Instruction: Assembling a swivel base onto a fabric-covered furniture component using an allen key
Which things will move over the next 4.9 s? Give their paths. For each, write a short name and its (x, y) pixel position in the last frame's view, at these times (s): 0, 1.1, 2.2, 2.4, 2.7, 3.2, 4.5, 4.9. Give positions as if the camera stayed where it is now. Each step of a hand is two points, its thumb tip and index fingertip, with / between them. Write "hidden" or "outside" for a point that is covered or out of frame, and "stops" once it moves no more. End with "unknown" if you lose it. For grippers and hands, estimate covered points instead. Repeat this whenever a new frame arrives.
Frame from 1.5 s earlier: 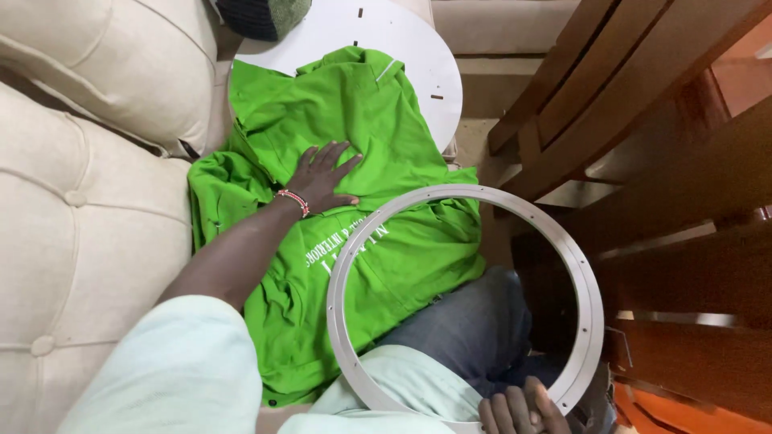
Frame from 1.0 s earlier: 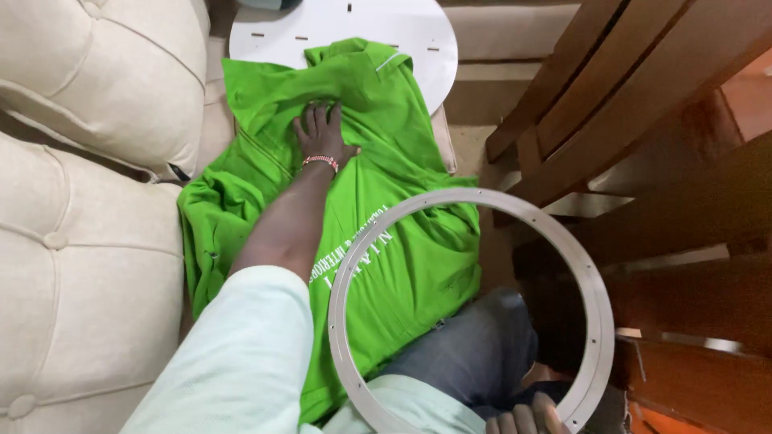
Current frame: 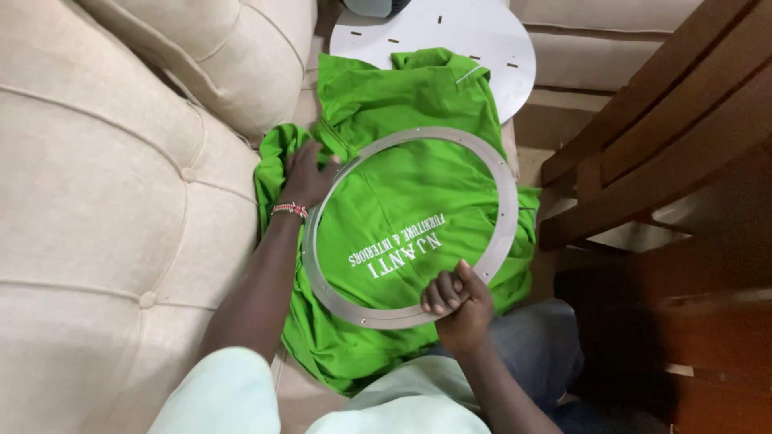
silver metal swivel ring: (410, 227) (377, 254) stops
left hand: (337, 159)/(321, 148) (438, 330)/(442, 284) (446, 333)/(443, 298) (442, 336)/(442, 304) (444, 335)/(443, 302) (448, 333)/(442, 303) (454, 305)/(441, 323) (454, 309)/(440, 327)
right hand: (461, 264)/(462, 292) (480, 291)/(464, 315) (481, 298)/(473, 310) (481, 321)/(468, 303) (492, 301)/(482, 304) (482, 313)/(473, 308) (502, 286)/(494, 315) (474, 301)/(481, 305)

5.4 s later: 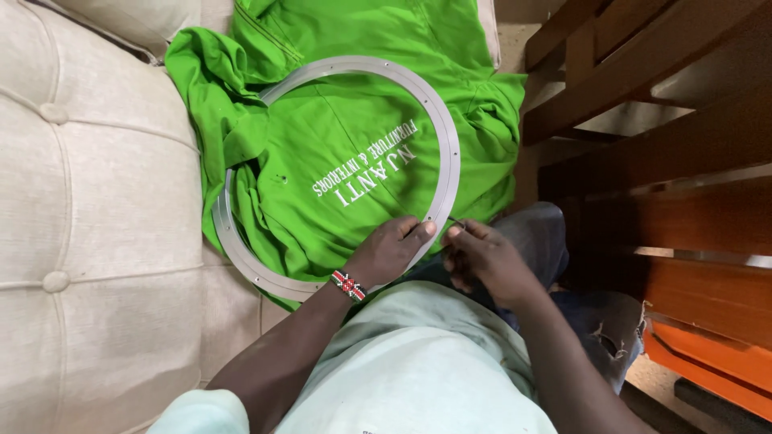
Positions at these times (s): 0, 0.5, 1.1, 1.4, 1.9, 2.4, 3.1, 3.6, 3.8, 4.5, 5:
silver metal swivel ring: (338, 177) (337, 177) (336, 177) (335, 178) (327, 177) (279, 149) (291, 132) (300, 132) (308, 130) (316, 140) (322, 150)
small allen key: (457, 222) (469, 208) hidden hidden hidden (471, 198) (417, 202) (398, 202) (409, 187) (426, 159) hidden
left hand: (430, 224)/(414, 249) (431, 226)/(417, 249) (426, 224)/(411, 248) (424, 224)/(412, 249) (407, 220)/(408, 243) (286, 162)/(288, 239) (294, 188)/(294, 246) (296, 189)/(299, 238) (303, 187)/(302, 239) (318, 196)/(330, 240) (348, 196)/(370, 233)
right hand: (452, 231)/(449, 240) (467, 214)/(457, 202) (504, 208)/(495, 207) (477, 215)/(476, 221) (468, 216)/(471, 215) (449, 219)/(448, 214) (405, 236)/(406, 225) (405, 208)/(398, 198) (416, 205)/(404, 196) (406, 173)/(405, 168) (421, 165)/(412, 148)

